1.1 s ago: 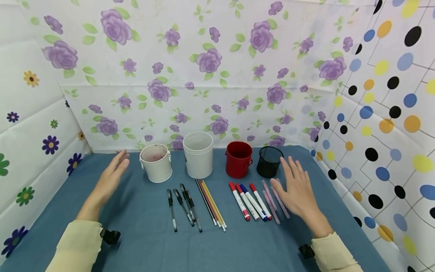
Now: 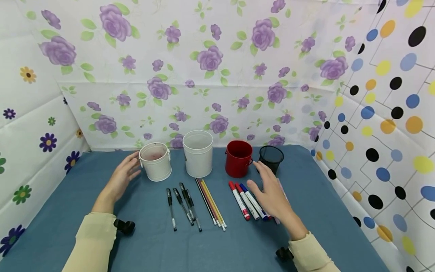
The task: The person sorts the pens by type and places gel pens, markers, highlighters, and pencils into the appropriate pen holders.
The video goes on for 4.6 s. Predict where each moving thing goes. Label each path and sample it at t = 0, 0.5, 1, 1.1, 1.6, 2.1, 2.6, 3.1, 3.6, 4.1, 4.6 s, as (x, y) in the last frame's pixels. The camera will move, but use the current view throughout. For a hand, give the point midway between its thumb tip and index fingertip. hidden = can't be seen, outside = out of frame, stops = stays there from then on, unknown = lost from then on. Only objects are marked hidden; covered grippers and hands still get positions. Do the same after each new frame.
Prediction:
right hand: (247, 170) (241, 171) (238, 172) (237, 172) (228, 171) (202, 177) (181, 191) (177, 194) (172, 199) (172, 205) (171, 205)

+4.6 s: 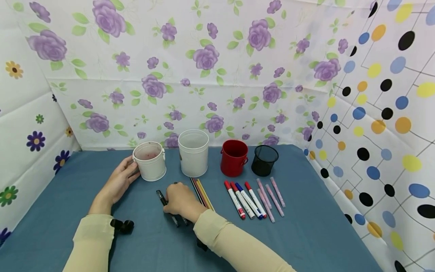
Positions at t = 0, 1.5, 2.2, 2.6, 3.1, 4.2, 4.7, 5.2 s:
black gel pen: (168, 208) (172, 188) (170, 164) (167, 152) (163, 140) (158, 134) (157, 139) (155, 143)
right hand: (166, 205) (169, 185) (168, 163) (166, 152) (163, 140) (157, 133) (156, 138) (155, 142)

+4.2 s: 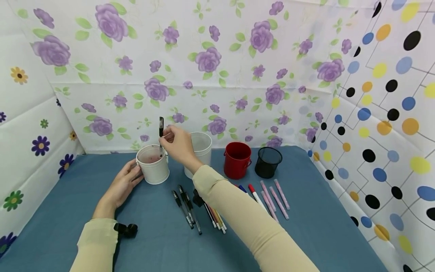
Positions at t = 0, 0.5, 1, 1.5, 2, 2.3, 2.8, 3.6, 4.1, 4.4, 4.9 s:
black gel pen: (161, 138) (160, 142) (158, 146) (158, 148) (159, 151) (159, 151) (151, 159) stops
right hand: (160, 136) (159, 141) (158, 145) (158, 149) (160, 151) (159, 152) (159, 152) (164, 158) (173, 178) (177, 187) (177, 200)

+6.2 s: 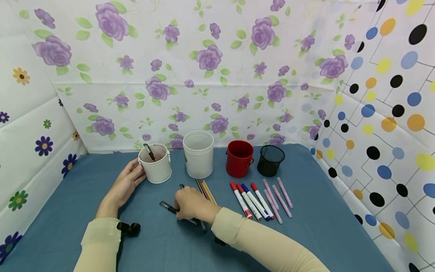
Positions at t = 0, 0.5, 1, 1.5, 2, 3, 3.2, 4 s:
black gel pen: (179, 213) (172, 202) (172, 169) (164, 146) (160, 137) (158, 139) (157, 141) (157, 146)
right hand: (176, 211) (171, 201) (171, 170) (163, 147) (159, 137) (157, 140) (157, 142) (157, 147)

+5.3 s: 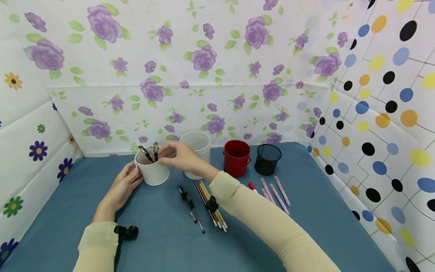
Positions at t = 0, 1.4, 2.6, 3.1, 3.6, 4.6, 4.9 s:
black gel pen: (188, 204) (188, 204) (184, 206) (180, 208) (176, 207) (173, 166) (169, 156)
right hand: (158, 157) (180, 189) (184, 205) (179, 207) (173, 205) (172, 165) (168, 156)

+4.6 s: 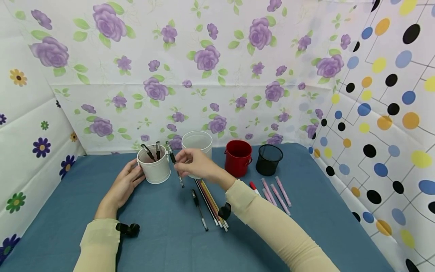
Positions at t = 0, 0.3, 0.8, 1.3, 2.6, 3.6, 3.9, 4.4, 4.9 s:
black gel pen: (175, 165) (172, 155) (166, 144) (163, 137) (161, 134) (156, 146) (156, 147) (157, 148) (144, 160)
right hand: (174, 164) (171, 155) (164, 145) (161, 137) (160, 134) (156, 146) (156, 148) stops

